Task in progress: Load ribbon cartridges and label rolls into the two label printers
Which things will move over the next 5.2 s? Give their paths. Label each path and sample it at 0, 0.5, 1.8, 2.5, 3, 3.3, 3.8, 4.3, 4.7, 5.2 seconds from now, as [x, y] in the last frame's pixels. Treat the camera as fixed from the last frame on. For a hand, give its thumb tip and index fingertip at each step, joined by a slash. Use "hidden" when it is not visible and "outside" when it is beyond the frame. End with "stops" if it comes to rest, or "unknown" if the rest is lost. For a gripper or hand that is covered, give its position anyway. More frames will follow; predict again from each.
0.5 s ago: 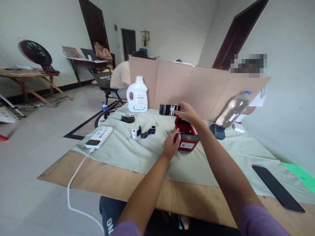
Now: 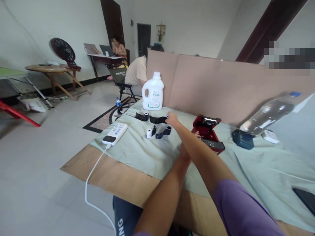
red and black label printer: [209, 138] [208, 138] [210, 145] [212, 144] [210, 144] stops
black label roll with loose tail: [166, 131] [165, 131] [206, 140] [214, 141] hidden hidden hidden hidden hidden hidden
left hand: [197, 140]/[201, 135] [198, 142]/[200, 137] [205, 151]/[202, 135] [209, 150]/[211, 144] [209, 150]/[211, 144] [204, 145]/[203, 135] [202, 144]/[201, 137] stops
right hand: [167, 121]/[166, 117] [171, 126]/[165, 124] [208, 134]/[202, 133] [227, 120]/[223, 119] [220, 140]/[221, 131] [219, 141]/[219, 132] [220, 141]/[219, 134] [218, 141]/[217, 133] [220, 140]/[217, 134] [218, 141]/[216, 134]

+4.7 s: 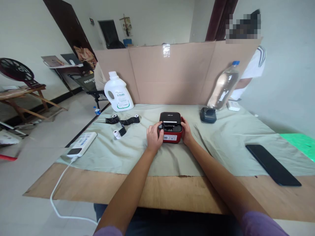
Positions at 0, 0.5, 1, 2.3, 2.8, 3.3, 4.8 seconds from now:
black label roll with loose tail: [135, 119] [135, 119] [135, 119] [127, 122] [127, 120] [120, 121] [120, 128]
left hand: [161, 130]/[162, 123] [160, 130]/[161, 124] [160, 130]/[160, 125] [142, 120]/[141, 115] [127, 120]/[130, 117] [127, 117]/[125, 117] unknown
right hand: [181, 122]/[180, 117] [179, 123]/[180, 117] [180, 123]/[179, 117] [181, 123]/[180, 118] [181, 123]/[180, 118] [181, 123]/[179, 118] [139, 123]/[141, 114]

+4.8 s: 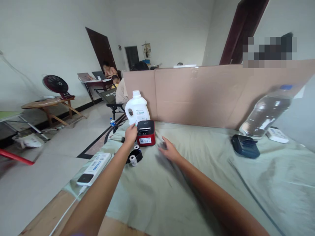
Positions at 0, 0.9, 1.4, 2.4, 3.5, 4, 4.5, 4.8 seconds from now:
small black label printer: [245, 146] [244, 147] [206, 163] [206, 168] stops
right hand: [159, 148]/[161, 137] [235, 151]/[253, 148] [203, 173]/[217, 163] [208, 171]/[213, 157] [207, 170]/[212, 156] [207, 170]/[212, 156] [205, 172]/[212, 156] [205, 172]/[212, 156]

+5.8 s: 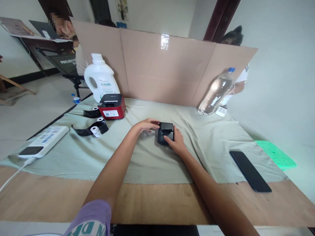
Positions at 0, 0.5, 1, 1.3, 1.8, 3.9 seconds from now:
black label roll with loose tail: [100, 123] [100, 123] [100, 123] [100, 123] [100, 123] [94, 117]
black label roll with loose tail: hidden [166, 127] [167, 126] [167, 127] [165, 120] [122, 130]
left hand: [161, 129]/[162, 123] [160, 119]/[160, 120] [169, 126]/[170, 125] [168, 130]/[169, 127] [163, 121]/[163, 112] [95, 117]/[97, 112]

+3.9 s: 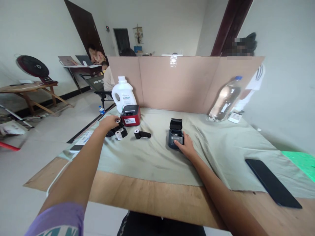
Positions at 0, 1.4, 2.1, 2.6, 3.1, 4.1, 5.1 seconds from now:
small black label printer: [176, 137] [177, 139] [176, 140] [176, 140] [176, 141] [176, 140] [210, 126]
black label roll with loose tail: [119, 124] [173, 133] [175, 137] [175, 138] hidden hidden hidden
left hand: [119, 123]/[120, 119] [174, 137]/[167, 127] [178, 144]/[173, 136] [178, 144]/[175, 136] [179, 145]/[181, 143] [174, 150]/[173, 132] [210, 132]/[211, 122]
right hand: [176, 140]/[182, 131] [178, 132]/[175, 129] [179, 131]/[175, 128] [179, 128]/[181, 120] [180, 133]/[178, 132] [177, 131]/[179, 131] [218, 123]/[217, 122]

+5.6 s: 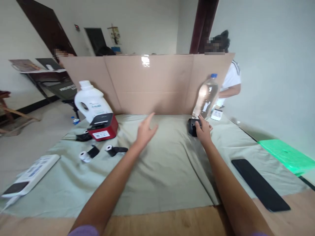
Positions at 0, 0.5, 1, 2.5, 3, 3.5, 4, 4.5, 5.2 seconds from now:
red and black label printer: [103, 127] [103, 127] [119, 113] [150, 144] stops
left hand: [156, 125]/[154, 113] [93, 126]/[95, 125] [103, 116]/[107, 113] [134, 149]/[137, 141] [134, 149]/[136, 142] [134, 149]/[137, 142] [134, 149]/[136, 142] [135, 149]/[137, 142] [135, 150]/[138, 145]
right hand: [196, 122]/[197, 116] [107, 133]/[113, 121] [113, 125]/[129, 104] [148, 157]/[163, 137] outside outside outside outside outside

